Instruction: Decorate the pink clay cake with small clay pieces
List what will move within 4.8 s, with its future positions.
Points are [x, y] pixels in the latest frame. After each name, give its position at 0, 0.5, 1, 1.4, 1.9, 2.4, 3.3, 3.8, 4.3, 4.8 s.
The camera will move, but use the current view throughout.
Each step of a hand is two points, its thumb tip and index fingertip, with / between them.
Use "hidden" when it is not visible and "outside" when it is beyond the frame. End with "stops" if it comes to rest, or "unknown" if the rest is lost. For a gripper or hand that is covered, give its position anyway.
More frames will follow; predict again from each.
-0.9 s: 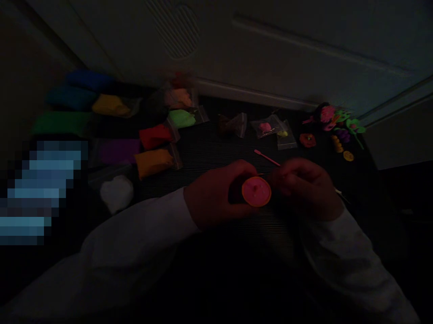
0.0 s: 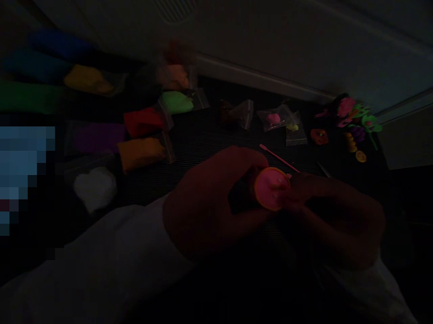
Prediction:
round pink clay cake: [273, 189] [273, 189] [272, 188] [273, 187] [272, 187] [272, 187] [272, 189] [259, 202] stops
left hand: [274, 205]/[271, 171] [278, 209]/[270, 170] [279, 211]/[269, 172] [280, 211]/[270, 173] [276, 207]/[273, 170] [274, 207]/[271, 170] [274, 209]/[271, 171] [254, 212]/[262, 190] [242, 171]/[247, 157] [254, 172]/[253, 166]
right hand: [284, 210]/[285, 199] [287, 212]/[286, 196] [294, 215]/[291, 192] [294, 216]/[286, 190] [297, 217]/[293, 187] [298, 218]/[294, 193] [300, 208]/[294, 184] [316, 174]/[309, 155] [290, 165]/[285, 156] [262, 173]/[258, 167]

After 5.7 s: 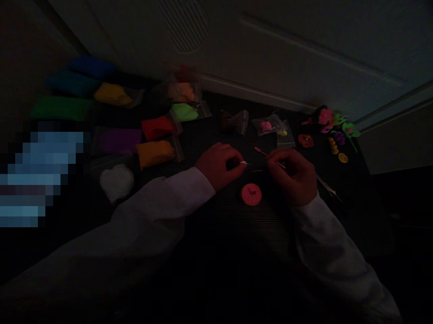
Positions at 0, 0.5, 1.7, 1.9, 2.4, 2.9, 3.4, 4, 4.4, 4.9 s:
right hand: [269, 164]/[270, 164] [275, 160]/[279, 145] [321, 158]/[311, 165] [322, 162]/[314, 165] [314, 165]/[313, 165] [326, 165]/[315, 169] [315, 157]/[312, 149] [302, 155]/[295, 147] [292, 155]/[286, 149] [281, 154]/[278, 149]

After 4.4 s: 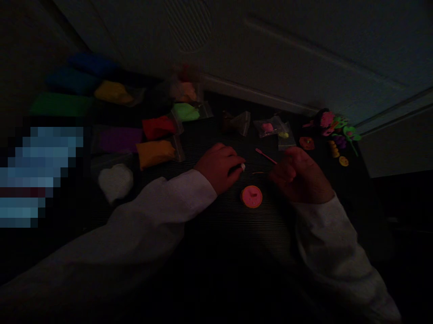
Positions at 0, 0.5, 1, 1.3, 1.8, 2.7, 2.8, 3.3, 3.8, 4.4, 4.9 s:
left hand: [244, 169]/[245, 162] [244, 171]/[246, 162] [245, 169]/[247, 163] [244, 170]/[246, 163] [244, 170]/[246, 163] [274, 174]/[272, 170] [277, 178]/[274, 172] [284, 196]/[279, 188] [271, 173]/[269, 170] [262, 163]/[259, 146] [260, 163]/[260, 145]
right hand: [295, 159]/[289, 152] [283, 157]/[280, 152] [281, 159]/[277, 153] [282, 159]/[280, 162] [278, 151]/[271, 149] [296, 137]/[275, 142] [304, 133]/[278, 141] [352, 138]/[316, 145] [329, 139]/[302, 140] [264, 173]/[261, 160] [266, 169]/[263, 163]

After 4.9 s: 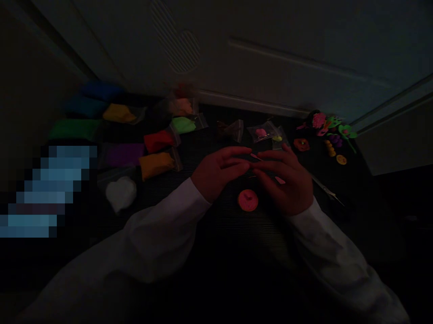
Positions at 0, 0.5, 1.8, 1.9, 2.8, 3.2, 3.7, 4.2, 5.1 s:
left hand: [251, 167]/[251, 151] [252, 167]/[253, 154] [251, 165]/[254, 159] [251, 166]/[253, 158] [245, 163]/[249, 160] stops
right hand: [258, 173]/[254, 167] [258, 174]/[254, 166] [261, 174]/[260, 168] [262, 174]/[259, 168] [264, 200]/[259, 193] [260, 197]/[252, 193] [258, 198]/[250, 193] [260, 199]/[250, 193] [266, 204]/[255, 196]

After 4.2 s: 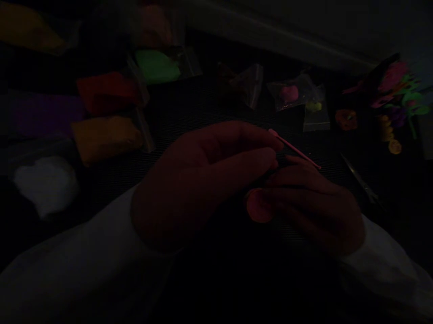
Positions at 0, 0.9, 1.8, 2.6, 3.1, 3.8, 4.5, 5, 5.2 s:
small white clay lump: hidden hidden [248, 157] [267, 155] [270, 159] [273, 164] [252, 146] [248, 150] [246, 153]
left hand: [266, 154]/[286, 146] [268, 154]/[285, 147] [248, 153]/[255, 143] [276, 158]/[276, 156] [273, 159]/[271, 160] [279, 162]/[281, 161] [259, 153]/[256, 146] [251, 155]/[250, 148] [249, 158]/[247, 151]
right hand: [281, 206]/[267, 196] [290, 214]/[275, 203] [289, 211]/[275, 197] [284, 170]/[278, 158] [273, 170]/[276, 161] [282, 170]/[281, 154] [320, 151]/[324, 149] [326, 143]/[318, 130] [328, 149]/[328, 146]

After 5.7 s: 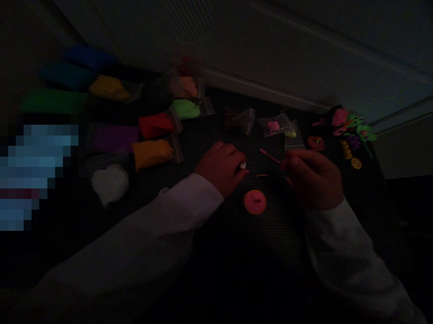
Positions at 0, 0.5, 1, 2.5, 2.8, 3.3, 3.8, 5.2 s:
left hand: [248, 171]/[243, 164] [259, 164]/[259, 153] [267, 174]/[278, 169] [262, 167]/[261, 165] [264, 167]/[264, 162] [261, 165]/[266, 161] [264, 166]/[265, 163] [264, 167]/[263, 162]
right hand: [290, 160]/[288, 153] [292, 159]/[277, 162] [273, 175]/[260, 178] [292, 162]/[275, 166] [291, 162]/[275, 166] [289, 163]/[274, 166] stops

